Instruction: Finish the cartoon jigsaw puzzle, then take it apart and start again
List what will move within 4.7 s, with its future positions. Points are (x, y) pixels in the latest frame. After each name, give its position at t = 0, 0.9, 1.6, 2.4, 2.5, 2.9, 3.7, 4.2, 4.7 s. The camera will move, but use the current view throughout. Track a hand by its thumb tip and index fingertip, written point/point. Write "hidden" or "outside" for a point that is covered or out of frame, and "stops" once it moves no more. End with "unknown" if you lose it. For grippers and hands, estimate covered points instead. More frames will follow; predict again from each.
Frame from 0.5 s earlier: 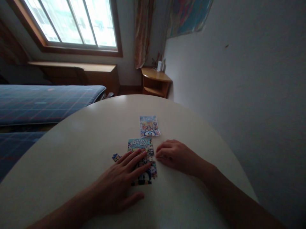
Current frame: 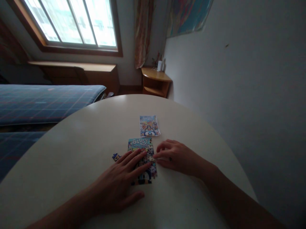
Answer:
small colorful jigsaw edge piece: hidden hidden hidden (166, 155) (166, 155) (168, 154) (163, 152) (163, 148) (151, 152)
right hand: (158, 161)/(154, 160) (158, 164)/(153, 160) (158, 164)/(153, 159) (167, 159)/(166, 153) (166, 157)/(165, 153) (168, 158)/(167, 153) (166, 154)/(164, 151) (168, 149)/(161, 149) (152, 156)/(151, 154)

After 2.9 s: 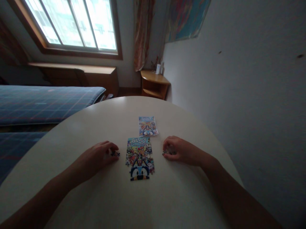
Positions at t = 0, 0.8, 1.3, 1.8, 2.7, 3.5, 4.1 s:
small colorful jigsaw edge piece: (165, 153) (161, 151) (161, 146) (149, 150) (150, 153) (150, 156) (150, 157)
left hand: (117, 156)/(117, 153) (115, 156)/(114, 155) (119, 154)/(117, 153) (138, 175)/(147, 164) (138, 176)/(147, 164) (139, 178)/(149, 162) (140, 177)/(150, 159)
right hand: (166, 156)/(164, 152) (163, 152)/(161, 149) (166, 148)/(159, 148) (150, 154)/(149, 152) (153, 157)/(148, 152) (152, 158)/(151, 156) (151, 159)/(151, 156)

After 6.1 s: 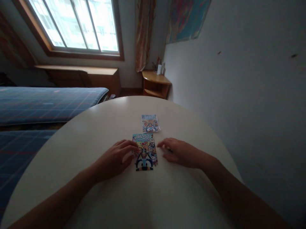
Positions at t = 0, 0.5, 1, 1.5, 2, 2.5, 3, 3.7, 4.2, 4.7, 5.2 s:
blue patterned jigsaw corner piece: (123, 148) (123, 148) (126, 167) (128, 170) (129, 171) (131, 171) (132, 167) stops
left hand: (133, 155)/(139, 154) (121, 149)/(123, 149) (122, 170)/(123, 167) (127, 173)/(131, 173) (126, 172)/(128, 170) (128, 172)/(130, 174) (129, 166)/(132, 169) (129, 167)/(130, 171) (130, 163)/(134, 161) (130, 173)/(135, 165) (128, 170)/(134, 165)
right hand: (166, 156)/(158, 150) (172, 153)/(169, 150) (173, 151)/(170, 149) (173, 151)/(170, 149) (171, 152)/(168, 148) (137, 218)/(130, 185) (137, 215)/(130, 182) (140, 214)/(130, 181) (143, 213)/(133, 180) (146, 203)/(137, 182) (146, 203)/(138, 184)

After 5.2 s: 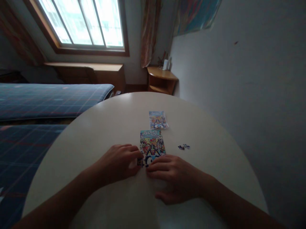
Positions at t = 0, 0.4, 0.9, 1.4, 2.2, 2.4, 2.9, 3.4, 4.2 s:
left hand: (136, 165)/(142, 161) (136, 166)/(140, 157) (136, 164)/(137, 159) (137, 163)/(138, 157) (142, 164)/(138, 160) stops
right hand: (156, 199)/(147, 180) (156, 199)/(147, 180) (147, 168)/(145, 159) (146, 168)/(144, 158) (147, 167)/(144, 159) (148, 166)/(144, 159) (150, 169)/(145, 166) (150, 171)/(143, 164) (186, 150)/(186, 149)

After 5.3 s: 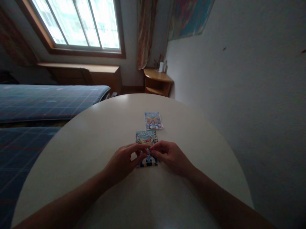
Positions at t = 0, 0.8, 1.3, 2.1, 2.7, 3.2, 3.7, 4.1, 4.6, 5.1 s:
small pale patterned jigsaw piece: (149, 151) (146, 151) (136, 153) (138, 155) (138, 155) (138, 155) hidden hidden hidden hidden
dark blue jigsaw corner piece: (175, 147) (175, 147) (175, 147) (175, 147) (175, 147) (175, 147) (173, 146) (181, 170) (188, 181) (172, 163)
left hand: (145, 154)/(149, 148) (144, 153)/(144, 151) (133, 154)/(135, 154) (134, 154)/(135, 156) (135, 150)/(136, 142) (140, 151)/(138, 138) (140, 151)/(138, 138) (142, 155)/(140, 139) stops
right hand: (150, 152)/(150, 152) (146, 152)/(146, 148) (148, 159)/(144, 152) (144, 167)/(139, 156) (167, 149)/(164, 145) (176, 150)/(173, 147) (174, 149)/(171, 147) (174, 148)/(170, 149) (190, 186)/(181, 171) (172, 167)/(171, 165)

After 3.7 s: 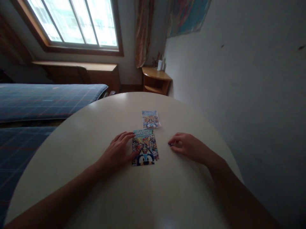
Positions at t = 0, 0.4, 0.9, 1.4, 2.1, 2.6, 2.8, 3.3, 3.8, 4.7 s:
dark blue jigsaw corner piece: (171, 144) (179, 168) (185, 179) (170, 162) (160, 158) (157, 160) (157, 160) (157, 161) stops
left hand: (138, 150)/(135, 137) (139, 153)/(138, 138) (139, 154)/(137, 138) (139, 153)/(137, 138) (138, 154)/(137, 139) (138, 155)/(137, 139) (138, 155)/(137, 139) (138, 155)/(137, 139) (140, 156)/(141, 139) (142, 161)/(146, 140)
right hand: (172, 147)/(168, 146) (172, 146)/(167, 147) (188, 184)/(178, 169) (169, 165)/(169, 163) (162, 160)/(158, 158) (158, 160)/(154, 160) (158, 160)/(155, 161) (157, 163)/(155, 157) (154, 159)/(153, 143) (153, 163)/(150, 139)

